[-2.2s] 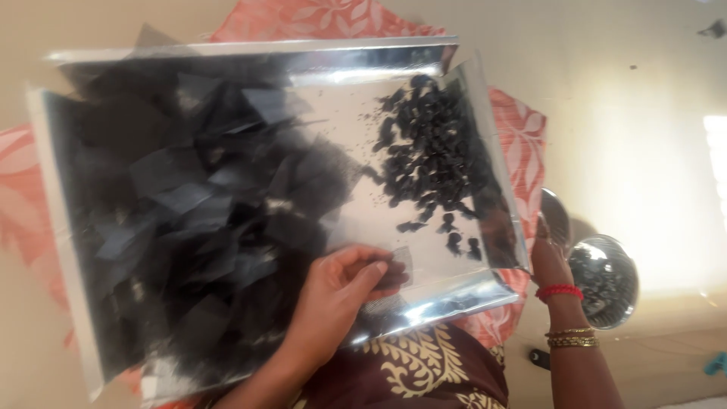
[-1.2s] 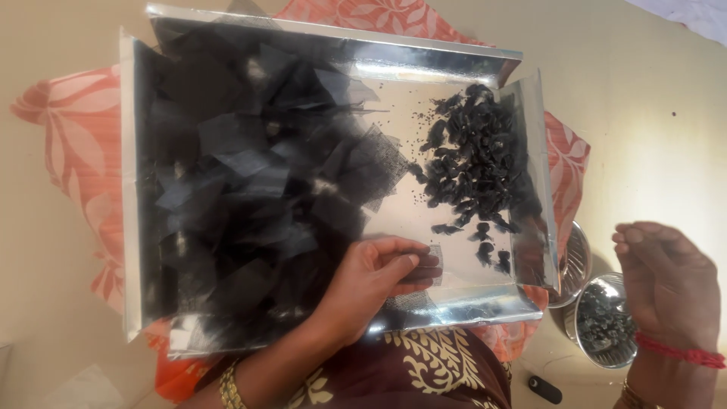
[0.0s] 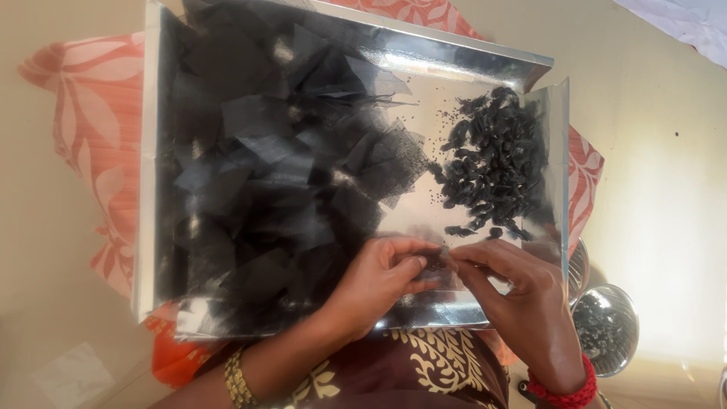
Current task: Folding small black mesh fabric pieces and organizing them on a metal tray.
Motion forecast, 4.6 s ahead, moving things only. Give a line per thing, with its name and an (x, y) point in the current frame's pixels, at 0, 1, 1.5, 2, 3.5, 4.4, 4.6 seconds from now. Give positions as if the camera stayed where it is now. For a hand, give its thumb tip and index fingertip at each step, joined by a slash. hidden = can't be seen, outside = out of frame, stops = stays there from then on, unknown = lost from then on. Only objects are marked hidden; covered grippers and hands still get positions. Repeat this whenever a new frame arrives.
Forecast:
left hand: (424, 260)/(443, 253) (424, 274)/(442, 270) (423, 270)/(442, 267) (424, 269)/(442, 266) (430, 268)/(450, 266) (431, 268)/(449, 259) (432, 268)/(448, 259)
right hand: (458, 268)/(451, 250) (543, 255)/(543, 231) (544, 281)/(541, 269) (544, 283)/(549, 278) (459, 303)/(464, 243) (464, 274)/(461, 266) (459, 280)/(451, 249)

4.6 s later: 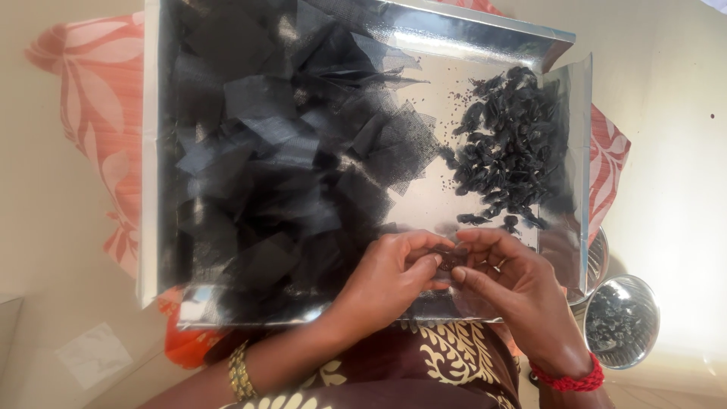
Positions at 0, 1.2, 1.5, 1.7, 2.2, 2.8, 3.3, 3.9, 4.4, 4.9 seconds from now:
left hand: (437, 259)/(455, 250) (433, 252)/(446, 250) (434, 257)/(442, 247) (436, 255)/(442, 245) (433, 261)/(436, 251) (437, 259)/(433, 243) (447, 265)/(456, 246) (449, 268)/(455, 257) stops
right hand: (466, 271)/(458, 239) (451, 282)/(452, 255) (455, 276)/(451, 262) (454, 272)/(450, 263) (453, 272)/(449, 259) (449, 272)/(445, 257) (474, 263)/(464, 247) (468, 271)/(458, 258) (466, 270)/(456, 256) (467, 275)/(463, 264)

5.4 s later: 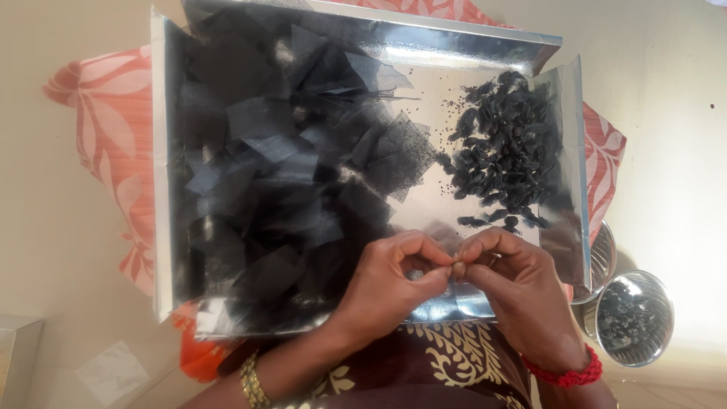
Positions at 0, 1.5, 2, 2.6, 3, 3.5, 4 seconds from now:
small black mesh square: (456, 260) (464, 272) (463, 270) (461, 269) (471, 273) (467, 269) (461, 263)
left hand: (447, 275)/(450, 267) (450, 271)/(461, 267) (456, 278)/(472, 252) (450, 279)/(457, 273) (463, 282)/(470, 274) (462, 281)/(465, 273) (459, 289)/(456, 281)
right hand: (464, 269)/(467, 260) (473, 290)/(469, 273) (476, 272)/(464, 266) (469, 281)/(477, 268) (475, 277)/(485, 266) (474, 274)/(487, 270) (465, 268)/(474, 257)

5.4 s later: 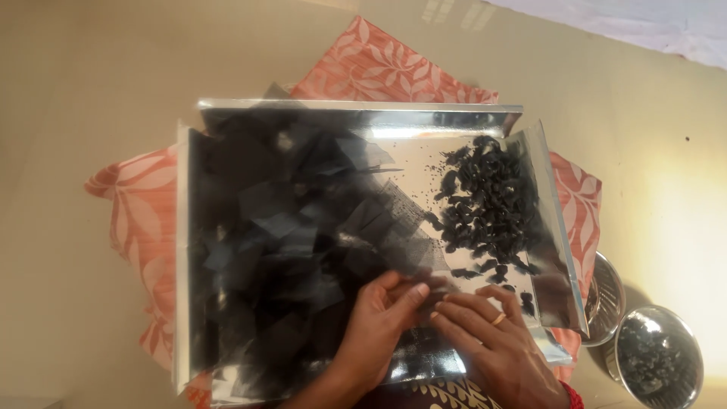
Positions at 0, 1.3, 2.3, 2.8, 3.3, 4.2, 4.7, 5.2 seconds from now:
small black mesh square: (427, 295) (433, 303) (438, 303) (445, 300) (440, 300) (437, 308) (434, 304) (436, 294)
left hand: (422, 287)/(434, 277) (422, 298)/(421, 282) (432, 293)/(443, 274) (440, 298)/(451, 286) (434, 297)/(448, 289) (429, 296)/(444, 288) (428, 294)/(442, 285) (425, 292)/(438, 283)
right hand: (457, 341)/(438, 314) (567, 304)/(568, 301) (580, 297)/(579, 292) (486, 311)/(466, 297) (464, 305)/(451, 291) (633, 261)/(630, 254) (533, 281)/(526, 248) (457, 315)/(447, 297)

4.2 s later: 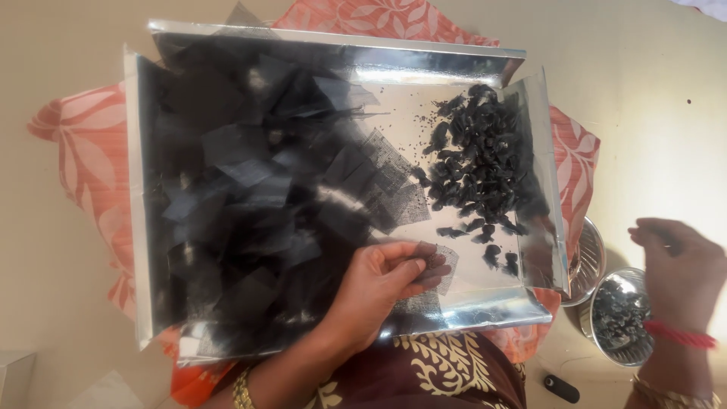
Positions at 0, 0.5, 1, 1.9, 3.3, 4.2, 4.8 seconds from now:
small black mesh square: (429, 274) (427, 270) (430, 259) (435, 258) (431, 269) (437, 257) (437, 256)
right hand: (639, 232)/(636, 225) (537, 249)/(533, 213) (451, 282)/(442, 263) (458, 272)/(454, 252) (633, 235)/(636, 232) (445, 289)/(453, 255) (448, 278)/(444, 260)

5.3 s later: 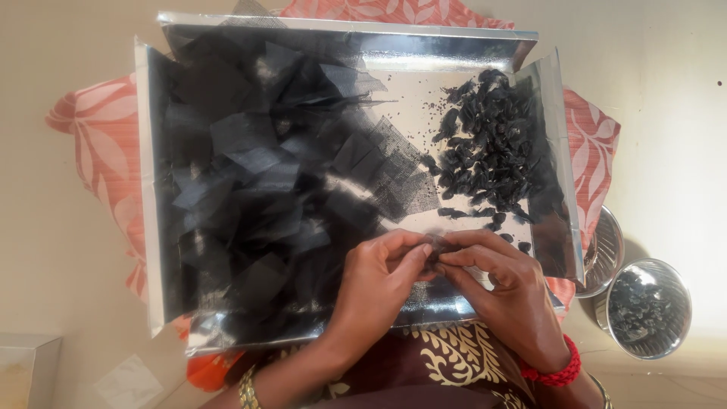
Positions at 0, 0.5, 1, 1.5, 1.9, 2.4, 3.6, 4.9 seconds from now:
small black mesh square: (436, 253) (437, 254) (438, 257) (447, 251) (459, 263) (458, 264) (450, 263) (452, 273)
left hand: (427, 249)/(435, 246) (426, 251)/(431, 246) (426, 261)/(431, 251) (438, 256)/(445, 245) (445, 265)/(452, 253) (446, 267)/(448, 257) (435, 255)/(432, 247) (443, 270)/(444, 256)
right hand: (449, 271)/(446, 256) (449, 272)/(445, 258) (447, 273)/(444, 250) (462, 266)/(455, 250) (470, 268)/(463, 257) (467, 269)/(455, 255) (450, 282)/(442, 253) (461, 286)/(454, 267)

